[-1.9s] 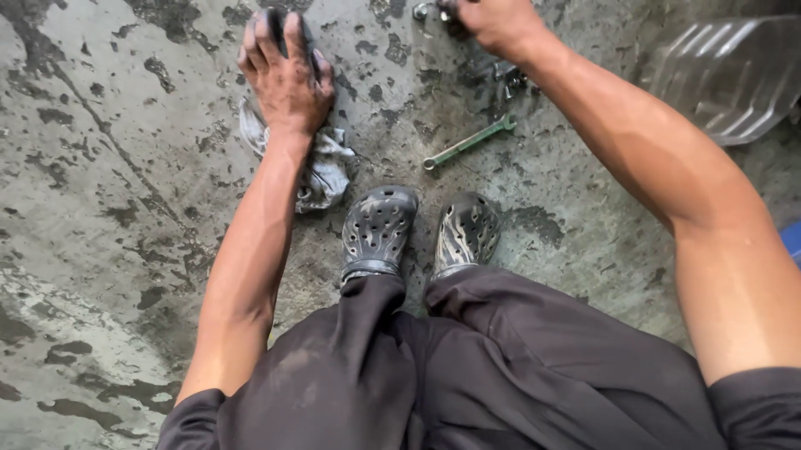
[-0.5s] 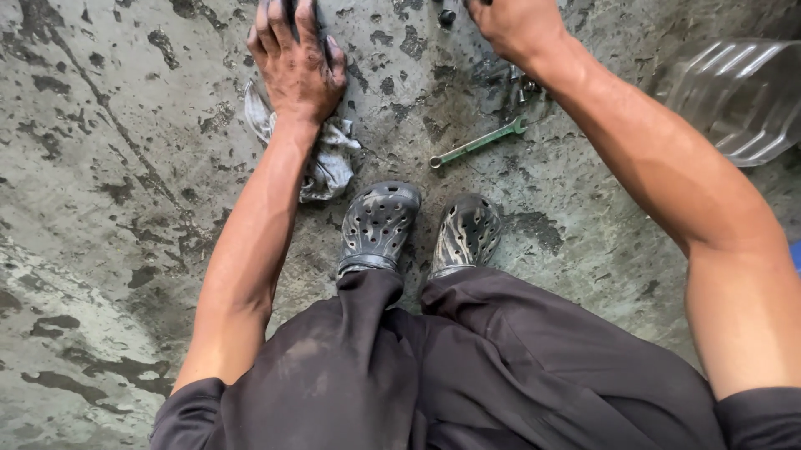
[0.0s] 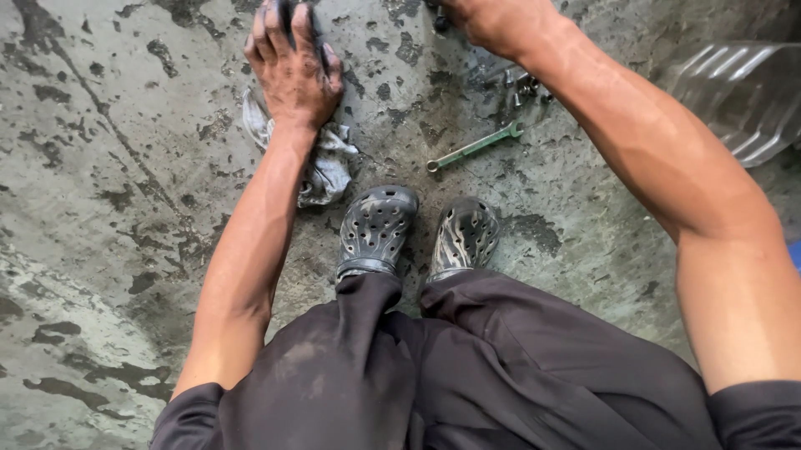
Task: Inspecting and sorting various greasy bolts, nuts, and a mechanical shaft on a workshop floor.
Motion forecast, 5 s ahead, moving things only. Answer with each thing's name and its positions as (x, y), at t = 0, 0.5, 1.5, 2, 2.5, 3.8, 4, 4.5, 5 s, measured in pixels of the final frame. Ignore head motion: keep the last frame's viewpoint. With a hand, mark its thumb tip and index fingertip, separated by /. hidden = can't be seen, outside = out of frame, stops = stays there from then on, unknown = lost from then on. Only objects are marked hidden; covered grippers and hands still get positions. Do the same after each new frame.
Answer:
large hex nut: hidden hidden (557, 22) (557, 22) (557, 22) (566, 42) (568, 43) (571, 75) (582, 71)
left hand: (318, 58)/(300, 7) (319, 52)/(297, 1) (327, 35)/outside (326, 38)/outside (321, 45)/outside stops
right hand: (468, 4)/(451, 14) (458, 20)/(455, 14) unknown

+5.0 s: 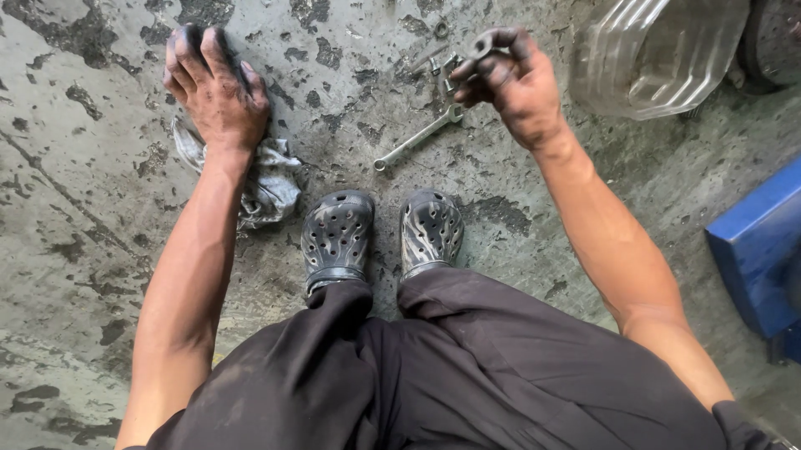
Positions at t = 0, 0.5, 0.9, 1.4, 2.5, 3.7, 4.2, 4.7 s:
large hex nut: (482, 46) (549, 40) (538, 34) outside hidden hidden hidden hidden
long steel bolt: hidden hidden hidden hidden hidden hidden (420, 84) (420, 133)
left hand: (239, 75)/(212, 34) (239, 69)/(210, 24) (239, 60)/(210, 16) (249, 51)/(214, 7) (243, 34)/outside (248, 50)/outside (379, 115)/(377, 88) (400, 162)/(404, 136)
right hand: (493, 64)/(485, 45) (550, 37)/(542, 42) (526, 38)/(532, 22) outside outside outside (430, 61)/(425, 67) (452, 99)/(431, 110)

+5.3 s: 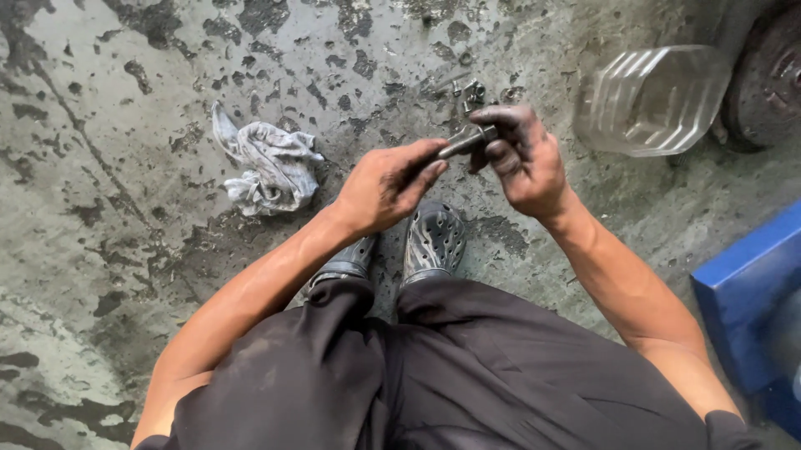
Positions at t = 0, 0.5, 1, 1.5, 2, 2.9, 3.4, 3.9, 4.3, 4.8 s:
large hex nut: (489, 132) (489, 157) (492, 158) (502, 163) (496, 175) (495, 175) (496, 185) (486, 181) (475, 156) (470, 144)
long steel bolt: (456, 146) (453, 162) (454, 164) (464, 168) (459, 181) (459, 180) (461, 189) (453, 186) (434, 168) (429, 159)
left hand: (441, 168)/(448, 149) (436, 179)/(451, 149) (437, 182)/(451, 153) (443, 180)/(455, 149) (441, 198)/(452, 171) (444, 196)/(454, 175) (449, 204)/(457, 178) (437, 200)/(448, 183) (418, 136)/(427, 187) (401, 110)/(440, 176)
right hand: (494, 144)/(484, 119) (485, 177)/(492, 137) (484, 182)/(495, 138) (486, 188)/(499, 147) (489, 177)/(484, 182) (490, 195)/(487, 158) (491, 194)/(485, 197) (475, 198)/(477, 170) (538, 170)/(468, 152) (489, 162)/(463, 139)

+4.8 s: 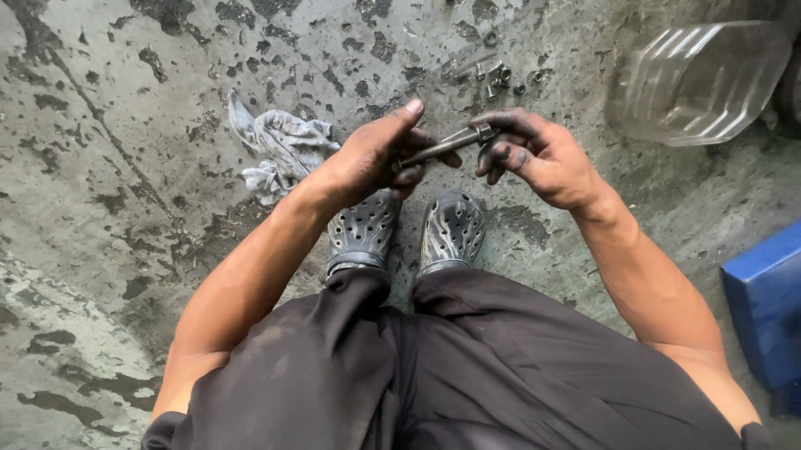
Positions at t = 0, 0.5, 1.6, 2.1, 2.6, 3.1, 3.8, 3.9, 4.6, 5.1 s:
left hand: (412, 97)/(452, 166) (400, 86)/(456, 134) (386, 36)/outside (383, 27)/outside (379, 31)/outside (378, 44)/outside (373, 65)/(365, 11) stops
right hand: (504, 151)/(477, 127) (498, 149)/(485, 122) outside unknown

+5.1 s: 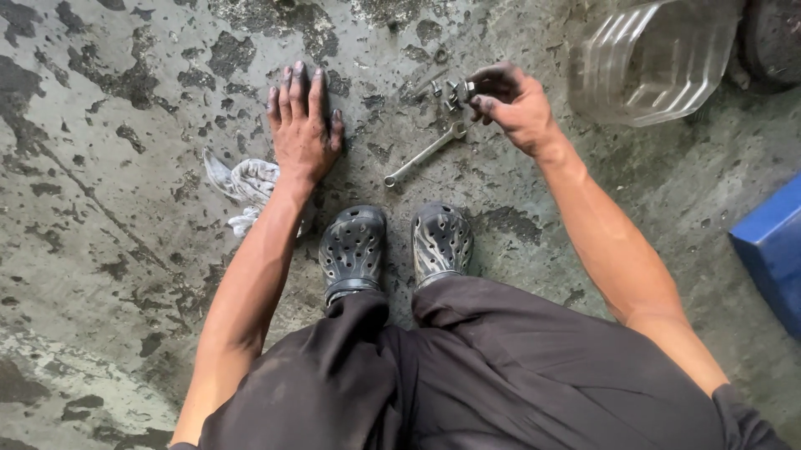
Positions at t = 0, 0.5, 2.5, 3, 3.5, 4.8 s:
round flanged nut: (469, 90) (481, 70) hidden hidden hidden hidden
right hand: (478, 102)/(476, 79) (490, 91)/(479, 62) unknown

